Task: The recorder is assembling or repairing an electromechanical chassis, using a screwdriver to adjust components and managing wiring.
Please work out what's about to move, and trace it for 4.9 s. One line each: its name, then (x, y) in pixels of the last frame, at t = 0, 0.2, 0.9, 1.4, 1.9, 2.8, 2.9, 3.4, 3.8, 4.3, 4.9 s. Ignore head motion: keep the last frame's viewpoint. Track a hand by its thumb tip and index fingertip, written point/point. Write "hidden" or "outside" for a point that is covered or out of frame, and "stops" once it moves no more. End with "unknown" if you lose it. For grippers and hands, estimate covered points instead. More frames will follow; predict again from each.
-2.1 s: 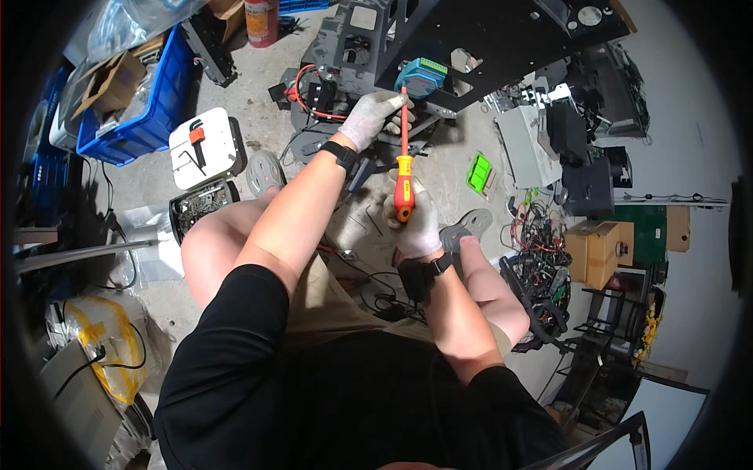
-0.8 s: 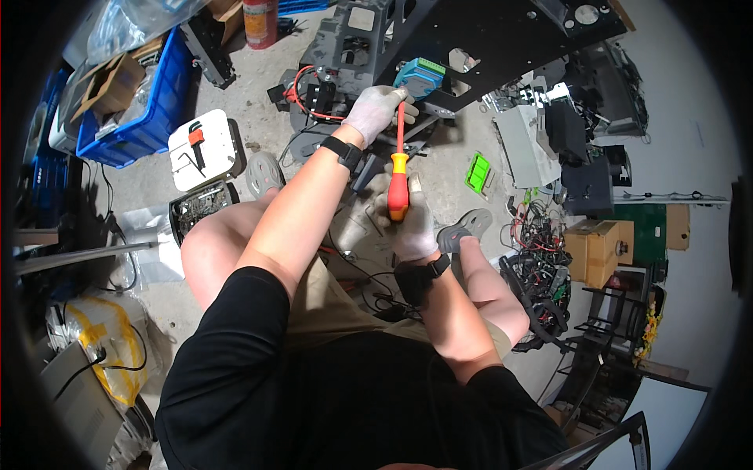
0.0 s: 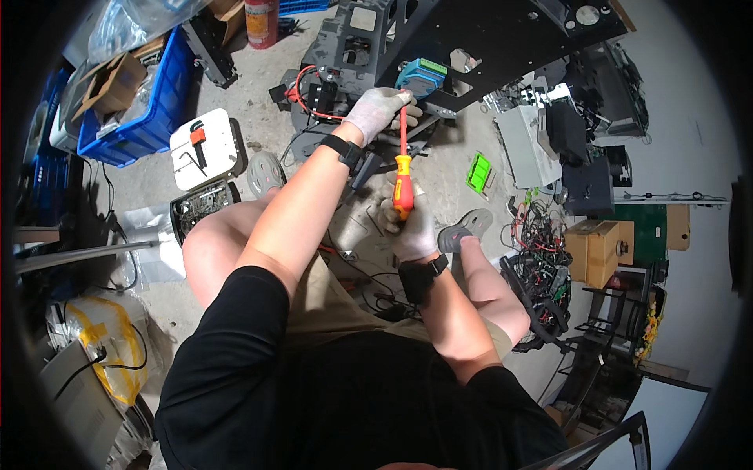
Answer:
red and yellow screwdriver: (404, 159) (407, 159) (400, 159) (405, 156) (400, 156) (414, 158) (421, 158) (405, 158) stops
right hand: (413, 179)/(392, 176) (415, 180)/(395, 178) (408, 181)/(388, 186) (420, 174)/(387, 174) (412, 172)/(386, 173) (421, 176)/(409, 181) (429, 175)/(416, 181) (420, 179)/(396, 182) (406, 181)/(394, 187) (405, 178)/(393, 183) (405, 172)/(399, 171)

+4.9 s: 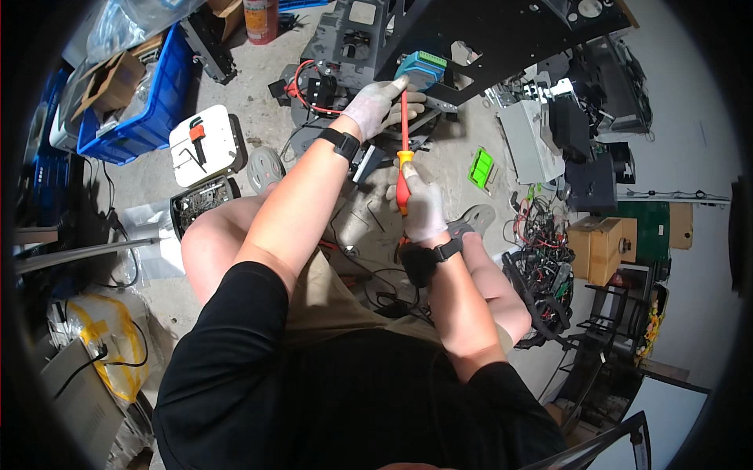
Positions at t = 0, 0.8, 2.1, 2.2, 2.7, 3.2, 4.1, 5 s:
red and yellow screwdriver: (405, 154) (416, 156) (435, 167) (459, 151) (422, 165) (426, 164) stops
left hand: (406, 78)/(415, 91) (402, 74)/(429, 75) (398, 66)/(415, 72) (397, 66)/(393, 70) (436, 107)/(442, 119) (428, 97)/(438, 103) (435, 95)/(437, 99) (438, 95)/(441, 102)
right hand: (405, 167)/(398, 166) (411, 171)/(414, 167) (420, 168)/(425, 164) (444, 149)/(446, 150) (422, 179)/(415, 178) (430, 188)/(416, 187) stops

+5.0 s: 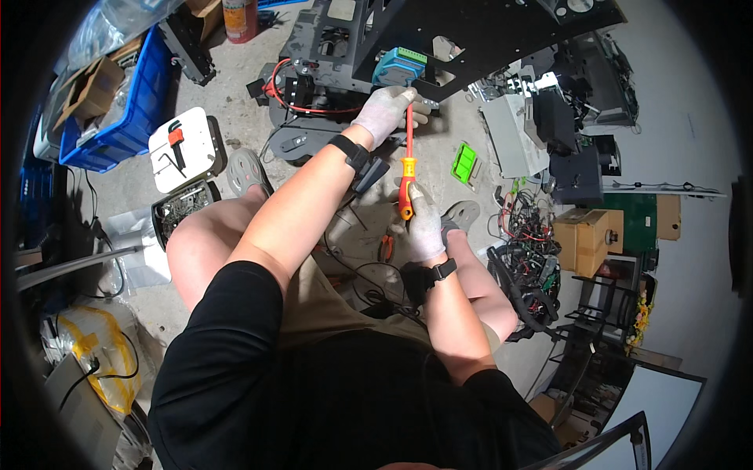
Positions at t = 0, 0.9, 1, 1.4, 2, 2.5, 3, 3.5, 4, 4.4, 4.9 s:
red and yellow screwdriver: (409, 160) (411, 159) (416, 160) (414, 159) (400, 157) (393, 157) (388, 154) (387, 153) (393, 154) (395, 153) (400, 152)
left hand: (418, 91)/(422, 99) (414, 89)/(423, 96) (413, 93)/(420, 100) (414, 92)/(420, 99) (406, 88)/(419, 96) (386, 88)/(399, 91) (382, 82)/(396, 85) (380, 83)/(394, 85) (381, 83)/(395, 85) (380, 83)/(395, 85) (391, 78)/(394, 86)
right hand: (414, 186)/(400, 188) (424, 187)/(397, 195) (417, 187)/(409, 188) (412, 186)/(410, 185) (412, 187)/(395, 190) (392, 193)/(382, 198) (380, 190)/(376, 194) (378, 191)/(376, 196) (385, 191)/(386, 195) (390, 189)/(389, 190) (397, 185)/(406, 181)

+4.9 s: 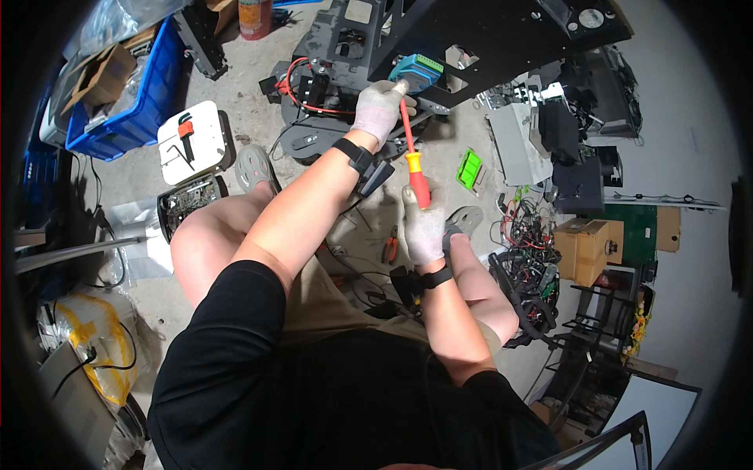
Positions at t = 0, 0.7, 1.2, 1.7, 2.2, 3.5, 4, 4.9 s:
blue electronic module with green terminals: (416, 73) (385, 66) (384, 71) (386, 71) (388, 74) stops
left hand: (406, 82)/(408, 90) (392, 89)/(403, 87) (392, 87)/(403, 86) (394, 87)/(405, 85) (408, 88)/(406, 96) (406, 84)/(413, 91) (401, 79)/(411, 88) (368, 63)/(383, 84)
right hand: (409, 187)/(417, 183) (417, 190)/(389, 195) (420, 186)/(387, 192) (418, 186)/(385, 192) (418, 187)/(383, 193) (411, 184)/(395, 186) (399, 187)/(386, 189) (406, 181)/(403, 182)

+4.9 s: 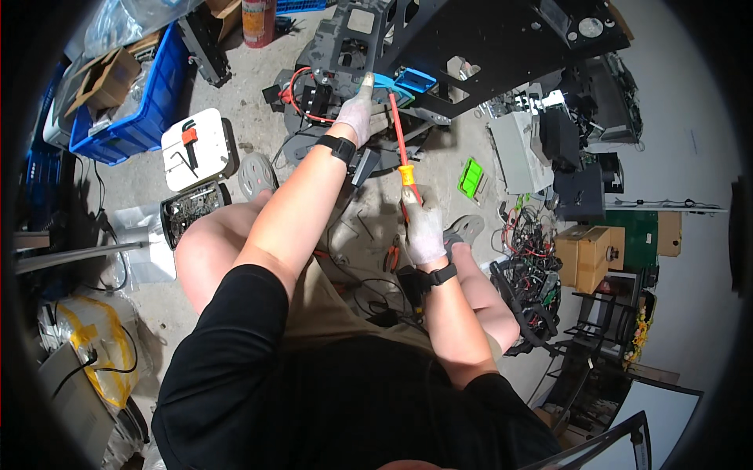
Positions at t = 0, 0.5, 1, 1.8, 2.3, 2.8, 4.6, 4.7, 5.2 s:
red and yellow screwdriver: (406, 167) (463, 198) (500, 217) (453, 214) (466, 220) stops
blue electronic module with green terminals: (388, 88) (392, 112) (440, 187) (407, 227) (417, 235) (417, 226) (417, 242) stops
left hand: (370, 74)/(385, 94) (382, 105)/(387, 110) (433, 188)/(439, 177) (414, 210)/(431, 212) (412, 219)/(416, 226) (412, 242)/(423, 234) (421, 241)/(426, 248) stops
right hand: (407, 191)/(405, 192) (459, 220)/(452, 218) (485, 212)/(476, 191) (432, 218)/(424, 207) (445, 221)/(436, 204) (442, 223)/(438, 202) (451, 218)/(437, 211) stops

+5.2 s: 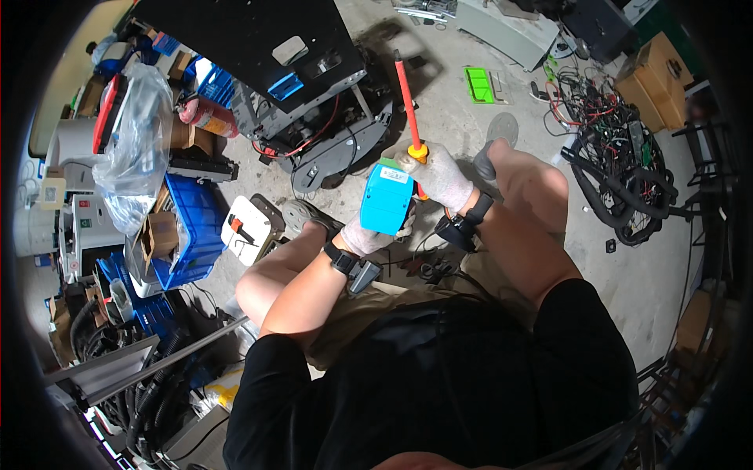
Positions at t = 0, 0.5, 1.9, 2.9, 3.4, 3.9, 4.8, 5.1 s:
red and yellow screwdriver: (416, 145) (418, 145) (418, 144) (413, 149) (427, 134) (434, 129) stops
blue electronic module with green terminals: (387, 199) (389, 198) (389, 196) (394, 204) (386, 170) (392, 158) stops
left hand: (394, 195)/(411, 193) (395, 196)/(411, 193) (394, 190)/(411, 193) (403, 207)/(415, 201) (376, 167)/(379, 163) (366, 165)/(372, 144) (373, 170)/(374, 146) (373, 170)/(374, 147)
right hand: (394, 158)/(386, 160) (394, 158)/(388, 159) (395, 158)/(389, 159) (392, 165)/(396, 167) (405, 143)/(398, 137) (410, 139)/(412, 145) stops

